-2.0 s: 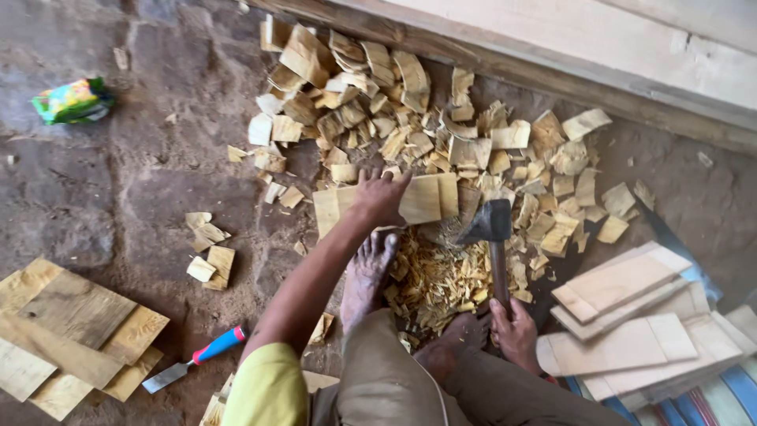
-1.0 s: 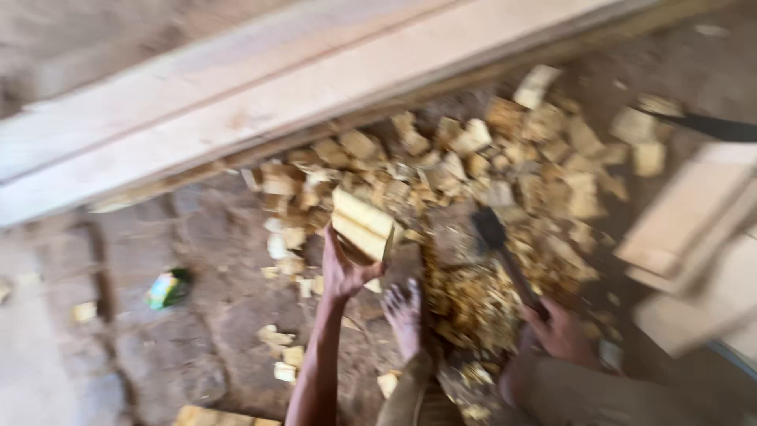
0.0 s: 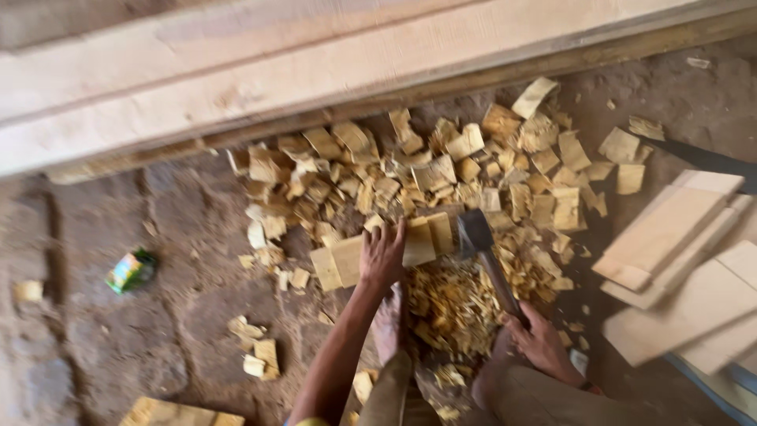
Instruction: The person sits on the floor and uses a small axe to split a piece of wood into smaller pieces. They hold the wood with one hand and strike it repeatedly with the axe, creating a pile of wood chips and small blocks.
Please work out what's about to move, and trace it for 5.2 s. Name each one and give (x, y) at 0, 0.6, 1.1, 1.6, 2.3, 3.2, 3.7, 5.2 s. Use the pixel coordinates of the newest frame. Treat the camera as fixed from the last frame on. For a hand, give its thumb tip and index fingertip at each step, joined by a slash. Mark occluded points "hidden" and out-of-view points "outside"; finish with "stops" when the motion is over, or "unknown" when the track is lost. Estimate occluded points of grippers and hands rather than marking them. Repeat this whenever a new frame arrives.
small axe with dark head and wooden handle: (493, 272) (517, 228) (485, 213) (478, 226) (483, 236) (529, 180) (542, 207) (494, 214)
left hand: (406, 274)/(398, 211) (397, 265)/(395, 219) (404, 258)/(396, 220) (397, 256)/(397, 224) (403, 262)/(399, 222) (394, 264)/(396, 227) (393, 264)/(396, 224) (390, 269)/(393, 226)
right hand: (507, 318)/(507, 318) (537, 275)/(531, 289) (504, 257)/(498, 269) (488, 261)/(486, 274) (501, 279)/(502, 294) (531, 225)/(526, 245) (551, 244)/(547, 266) (505, 251)/(509, 274)

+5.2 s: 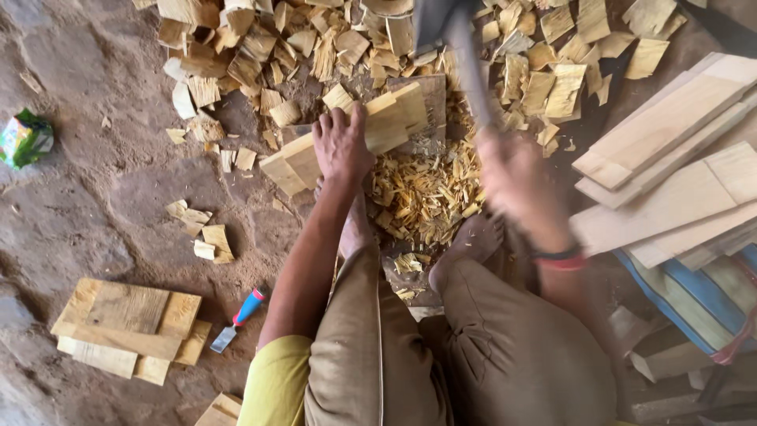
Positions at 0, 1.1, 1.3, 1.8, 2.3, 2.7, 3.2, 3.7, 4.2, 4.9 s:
small axe with dark head and wooden handle: (477, 89) (545, 54) (441, 121) (511, 75) (511, 83) (457, 132) (451, 123) (472, 91) (515, 78) (508, 81)
right hand: (482, 137)/(481, 165) (537, 107)/(521, 134) (447, 153)/(449, 177) (503, 123)/(499, 146) (511, 121)/(503, 147) (461, 169)/(463, 188) (457, 158)/(457, 180) (480, 136)/(475, 157) (510, 119)/(503, 143) (505, 124)/(499, 147)

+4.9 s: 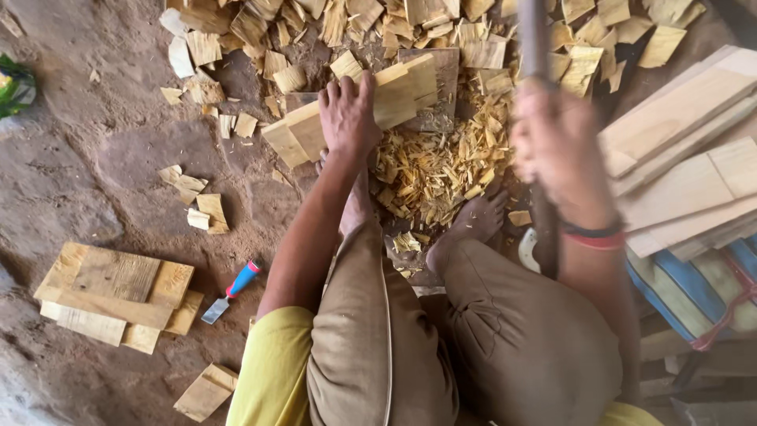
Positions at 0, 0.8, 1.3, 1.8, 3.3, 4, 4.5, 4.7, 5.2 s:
small axe with dark head and wooden handle: (533, 53) (459, 113) (500, 76) (539, 62) (493, 117) (481, 122) (474, 126) (474, 124) (507, 60)
short wooden board with stepped ends: (349, 111) (348, 113) (349, 111) (347, 110) (343, 96) (345, 103) (345, 114) (344, 108) (344, 107)
left hand: (359, 129)/(365, 71) (362, 128)/(368, 74) (356, 127)/(366, 75) (356, 125)/(365, 73) (362, 115)/(350, 80) (367, 136)/(356, 56) (359, 127)/(360, 73) (358, 130)/(357, 65) (356, 127)/(354, 77)
right hand: (526, 99)/(516, 124) (465, 147)/(468, 167) (498, 116)/(493, 140) (529, 104)/(521, 128) (490, 153)/(487, 169) (476, 157)/(474, 178) (473, 163)/(473, 183) (471, 165)/(473, 178) (501, 114)/(491, 133)

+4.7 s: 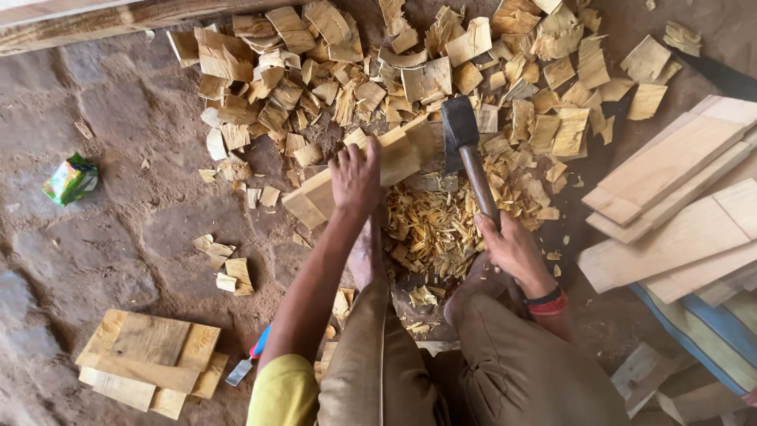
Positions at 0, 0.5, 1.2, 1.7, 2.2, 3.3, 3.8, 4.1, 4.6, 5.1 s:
small axe with dark head and wooden handle: (479, 181) (499, 130) (461, 140) (468, 136) (501, 109) (513, 99) (513, 117) (452, 157) (453, 140) (477, 122)
right hand: (480, 220)/(484, 231) (500, 176)/(493, 192) (465, 168)/(464, 187) (477, 168)/(474, 187) (502, 152)/(494, 164) (509, 144)/(499, 163) (513, 158)/(507, 182) (456, 186)/(458, 203) (458, 168)/(453, 183) (480, 154)/(482, 174)

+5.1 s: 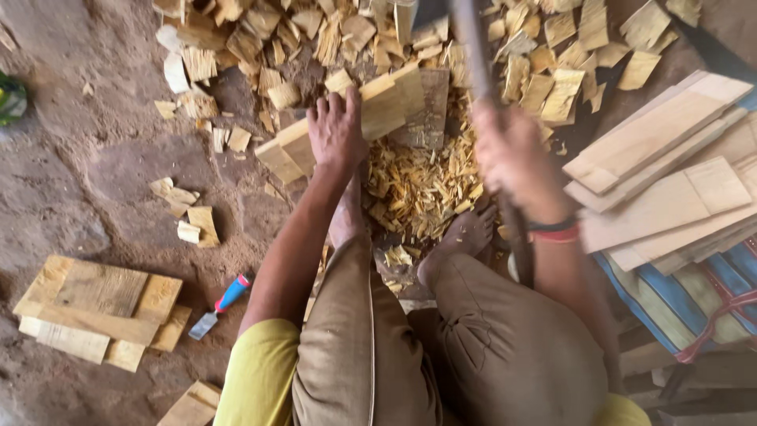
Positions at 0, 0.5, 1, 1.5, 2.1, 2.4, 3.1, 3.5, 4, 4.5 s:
small axe with dark head and wooden handle: (478, 71) (532, 49) (500, 59) (474, 77) (459, 112) (486, 70) (471, 85) (452, 138) (468, 135) (444, 129)
short wooden board with stepped ends: (339, 123) (340, 122) (341, 123) (341, 123) (339, 126) (341, 122) (339, 123) (334, 117) (322, 85) (286, 124)
left hand: (344, 138)/(349, 85) (347, 142)/(350, 85) (350, 139)/(350, 86) (348, 130)/(353, 74) (347, 137)/(352, 83) (345, 142)/(348, 86) (343, 140)/(345, 83) (357, 141)/(357, 68) (333, 118)/(298, 23) (278, 161)/(285, 60)
right hand: (477, 107)/(476, 130) (521, 90)/(510, 114) (501, 95)/(497, 117) (484, 115)/(481, 135) (466, 149)/(469, 169) (482, 101)/(484, 130) (472, 110)/(474, 138) (460, 176)/(460, 189) (471, 166)/(470, 186) (451, 170)/(447, 187)

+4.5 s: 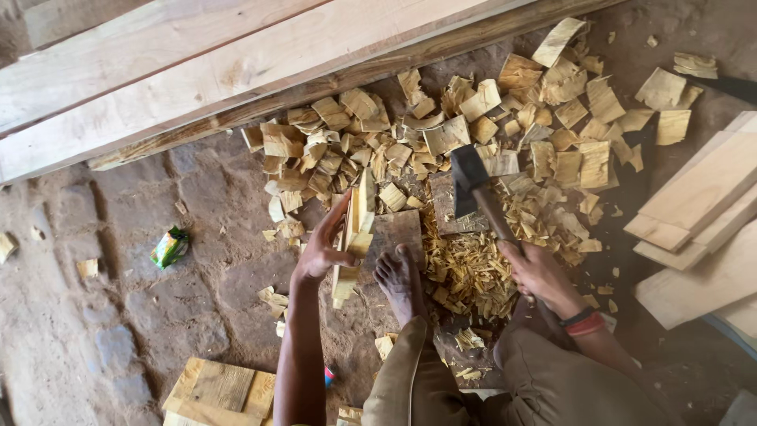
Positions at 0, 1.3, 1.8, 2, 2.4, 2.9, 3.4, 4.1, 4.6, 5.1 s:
small axe with dark head and wooden handle: (492, 213) (500, 167) (507, 140) (483, 185) (519, 147) (513, 147) (507, 192) (515, 170) (511, 221) (514, 198)
short wooden board with stepped ends: (354, 234) (402, 224) (404, 222) (404, 223) (406, 222) (406, 223) (406, 223) (408, 223) (408, 223) (399, 236)
left hand: (350, 264)/(349, 189) (415, 231)/(412, 187) (416, 225)/(415, 188) (419, 228)/(416, 187) (420, 222)/(419, 186) (422, 221)/(417, 188) (432, 226)/(423, 183) (433, 233)/(426, 187) (427, 223)/(422, 187) (417, 232)/(410, 212)
right hand: (507, 249)/(508, 265) (514, 209)/(517, 223) (527, 193)/(526, 205) (498, 213)/(503, 226) (535, 197)/(534, 213) (530, 195)/(530, 210) (527, 228)/(531, 245) (528, 212)/(530, 226) (523, 252)/(530, 266) (522, 229)/(525, 245)

